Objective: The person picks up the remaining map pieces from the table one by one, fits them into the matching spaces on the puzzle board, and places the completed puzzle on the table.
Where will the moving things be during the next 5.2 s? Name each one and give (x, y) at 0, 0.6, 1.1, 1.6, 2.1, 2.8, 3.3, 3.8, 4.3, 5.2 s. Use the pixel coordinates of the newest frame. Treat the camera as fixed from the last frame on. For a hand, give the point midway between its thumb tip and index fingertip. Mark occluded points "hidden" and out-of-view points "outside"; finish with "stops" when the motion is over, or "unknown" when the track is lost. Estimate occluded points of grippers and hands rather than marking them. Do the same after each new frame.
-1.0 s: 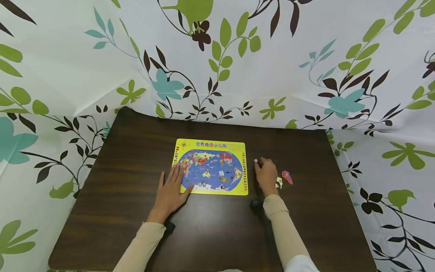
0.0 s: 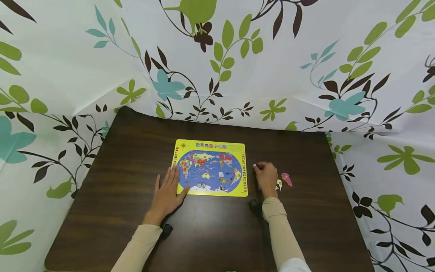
tiny pale pink map piece: (255, 165) (255, 165) (255, 164) (233, 155) (221, 154) hidden hidden hidden hidden hidden
large red map piece: (287, 179) (287, 179) (287, 179) (287, 179) (287, 179) (287, 179) (285, 170) (286, 176) (286, 170) (229, 157)
right hand: (255, 166) (254, 166) (254, 166) (233, 156) (218, 157) (227, 154) (283, 167) (290, 181) (287, 175) (235, 158)

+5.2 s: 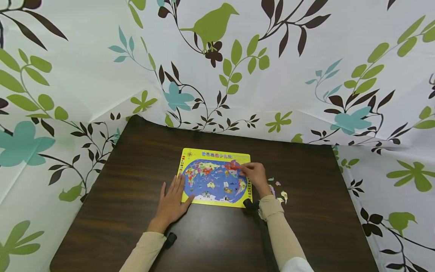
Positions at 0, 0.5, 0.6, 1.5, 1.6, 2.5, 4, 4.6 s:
right hand: (240, 168) (238, 168) (237, 168) (234, 167) (233, 168) (254, 169) (266, 199) (261, 190)

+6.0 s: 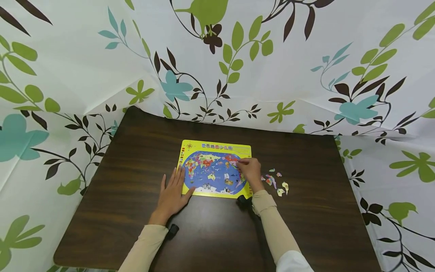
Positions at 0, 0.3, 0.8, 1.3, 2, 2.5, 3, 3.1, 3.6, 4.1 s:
right hand: (236, 162) (235, 163) (234, 164) (234, 163) (266, 169) (264, 176) (274, 171) stops

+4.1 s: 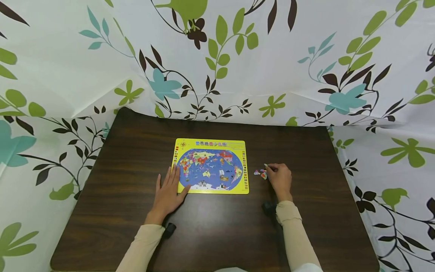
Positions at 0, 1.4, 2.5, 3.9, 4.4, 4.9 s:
small green map piece: (266, 165) (240, 157) (231, 163) hidden hidden hidden
right hand: (268, 168) (239, 158) (231, 163) (248, 161) (269, 171) (289, 183)

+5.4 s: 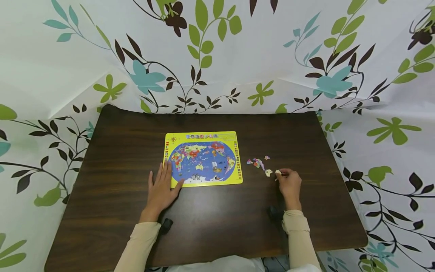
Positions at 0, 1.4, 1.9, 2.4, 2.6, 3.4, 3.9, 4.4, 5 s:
pale yellow map piece with a tail: (278, 174) (232, 162) stops
right hand: (279, 174) (231, 163) (230, 163) (228, 163) (228, 163) (229, 162) (239, 159) (268, 158) (268, 159)

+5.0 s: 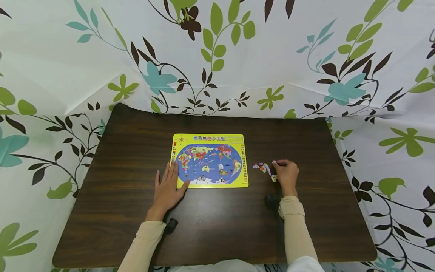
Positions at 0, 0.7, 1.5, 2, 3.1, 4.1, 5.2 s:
small pink map piece: (274, 162) (271, 159) (239, 158) (236, 160) (235, 161) stops
right hand: (276, 163) (273, 161) (238, 160) (236, 161) (233, 162) (233, 164) (234, 166)

